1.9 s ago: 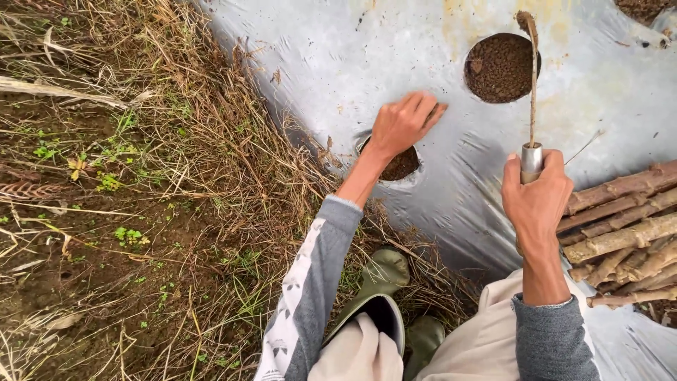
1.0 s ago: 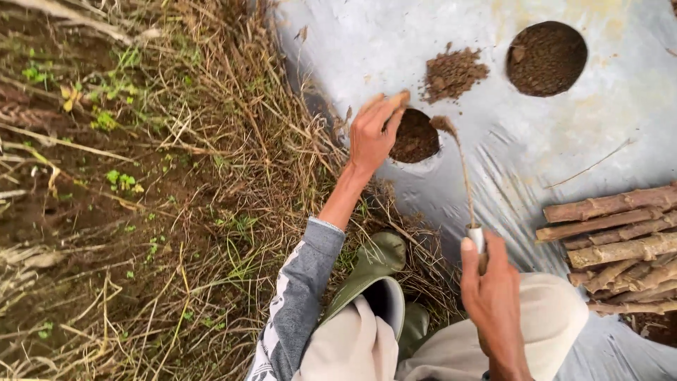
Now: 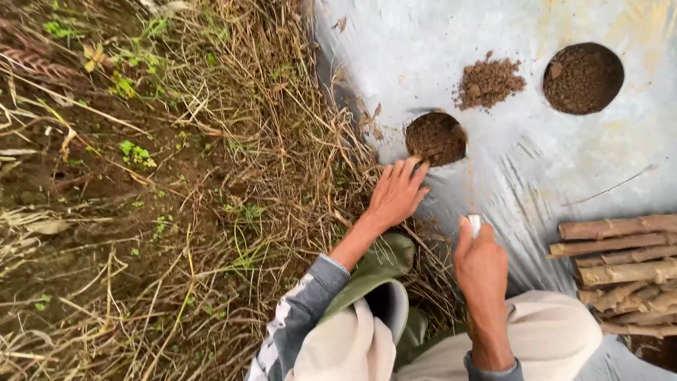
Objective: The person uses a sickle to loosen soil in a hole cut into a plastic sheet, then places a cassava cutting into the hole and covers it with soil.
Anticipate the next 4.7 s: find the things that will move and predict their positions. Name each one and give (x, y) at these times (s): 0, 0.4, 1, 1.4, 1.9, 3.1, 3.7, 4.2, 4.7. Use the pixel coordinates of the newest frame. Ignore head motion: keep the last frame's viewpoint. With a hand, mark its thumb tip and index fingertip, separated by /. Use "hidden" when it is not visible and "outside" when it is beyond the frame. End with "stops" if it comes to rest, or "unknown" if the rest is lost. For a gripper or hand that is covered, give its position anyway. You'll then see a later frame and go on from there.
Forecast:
curved metal sickle: (471, 196) (477, 212) (446, 190) (456, 201) (456, 177) (461, 197) (443, 198) (458, 211) (480, 209)
right hand: (461, 225)/(472, 239) (466, 242)/(480, 257) (442, 218)/(453, 232) (449, 229)/(460, 246) (450, 202)/(463, 217) (454, 219)/(462, 235) (441, 219)/(450, 235) (449, 240)/(464, 256) (465, 237)/(467, 255)

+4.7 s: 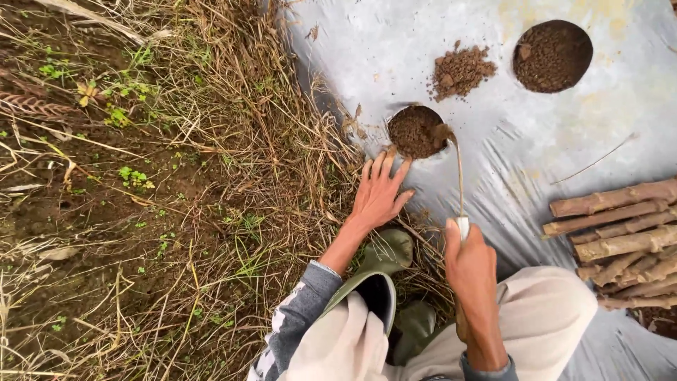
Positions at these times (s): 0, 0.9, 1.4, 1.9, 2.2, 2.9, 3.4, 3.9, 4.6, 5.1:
curved metal sickle: (461, 195) (439, 177) (449, 196) (445, 179) (442, 173) (430, 181) (518, 163) (559, 116) (555, 106) (553, 107)
left hand: (412, 192)/(408, 161) (415, 194)/(409, 161) (414, 195)/(410, 161) (416, 197)/(409, 160) (420, 197)/(413, 159) (418, 197)/(412, 160) (438, 142)/(434, 118) (442, 141)/(434, 130) (452, 127)/(435, 130) (524, 85)/(516, 74)
right hand: (449, 224)/(456, 242) (436, 202)/(448, 214) (438, 225)/(452, 238) (439, 202)/(449, 216) (435, 198)/(444, 209) (427, 205)/(440, 218) (491, 195)/(502, 212) (535, 146)/(551, 156) (538, 134)/(557, 148) (539, 131)/(556, 148)

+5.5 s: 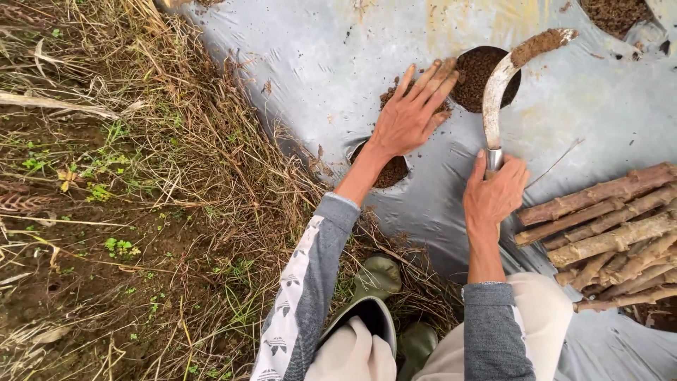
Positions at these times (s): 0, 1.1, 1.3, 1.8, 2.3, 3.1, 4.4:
curved metal sickle: (491, 126) (393, 198) (404, 209) (386, 212) (396, 225) (389, 198) (401, 215)
left hand: (447, 114)/(454, 77) (371, 212)/(365, 188) (373, 216)/(366, 191) (366, 219)/(358, 195) stops
right hand: (483, 153)/(501, 164) (394, 222)/(407, 235) (406, 231)/(421, 249) (381, 235)/(395, 246) (395, 253)/(410, 268) (384, 220)/(394, 233) (398, 240)/(401, 255)

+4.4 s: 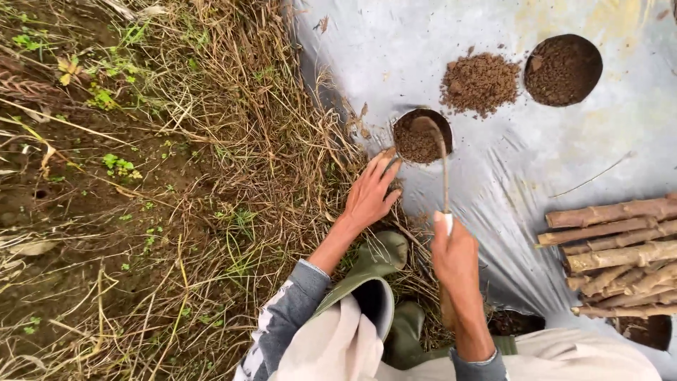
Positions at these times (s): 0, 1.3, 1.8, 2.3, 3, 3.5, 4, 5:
curved metal sickle: (445, 193) (449, 189) (458, 215) (430, 201) (424, 211) (425, 192) (447, 201) (442, 199)
right hand: (439, 218)/(434, 234) (435, 214)/(436, 228) (455, 243)/(463, 260) (433, 226)/(453, 237) (424, 235)/(439, 250) (426, 213)/(434, 225) (444, 225)/(447, 238) (439, 229)/(439, 243)

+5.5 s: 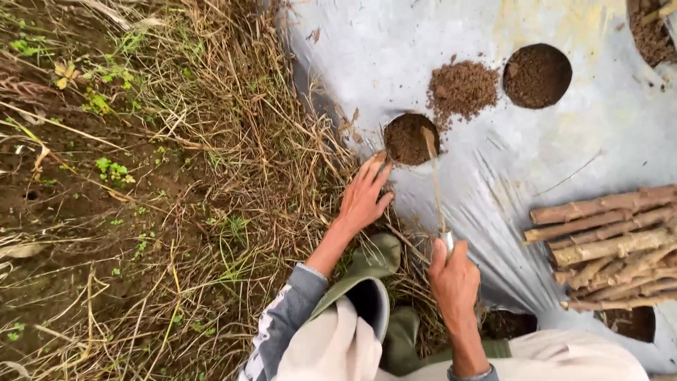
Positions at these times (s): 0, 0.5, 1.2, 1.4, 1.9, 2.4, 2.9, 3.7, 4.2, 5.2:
curved metal sickle: (440, 210) (432, 185) (428, 182) (429, 197) (427, 180) (438, 195) (435, 178) (438, 196) (446, 188) (536, 152)
left hand: (391, 194)/(391, 166) (392, 192)/(391, 165) (392, 192)/(392, 165) (392, 194)/(392, 167) (392, 194)/(392, 165) (392, 195)/(391, 167) (392, 193)/(391, 166) (392, 195)/(393, 166) (392, 195)/(393, 166) (434, 149)/(425, 135)
right hand: (440, 242)/(446, 255) (426, 214)/(427, 226) (426, 210)/(429, 225) (428, 221)/(433, 237) (425, 209)/(425, 222) (437, 228)/(454, 244) (433, 203)/(439, 217) (441, 227)/(461, 241) (446, 214)/(464, 229) (519, 182)/(531, 189)

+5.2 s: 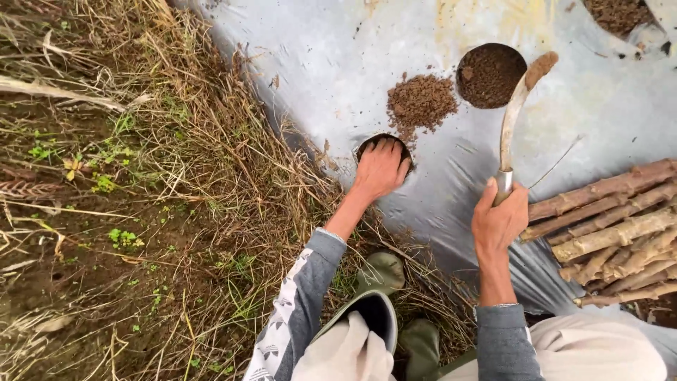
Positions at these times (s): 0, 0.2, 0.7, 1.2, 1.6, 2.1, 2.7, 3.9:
curved metal sickle: (505, 147) (513, 143) (502, 137) stops
left hand: (407, 160)/(398, 147) (407, 162)/(399, 150) (409, 148)/(399, 154) (483, 113)/(466, 111) (471, 114)/(475, 89) (395, 170)/(390, 154) (405, 159)/(396, 148) (450, 153)/(434, 151)
right hand: (494, 181)/(508, 185) (498, 175)/(515, 181) (490, 167)/(509, 178) (489, 164)/(510, 175) (495, 164)/(509, 175) (488, 164)/(505, 176) stops

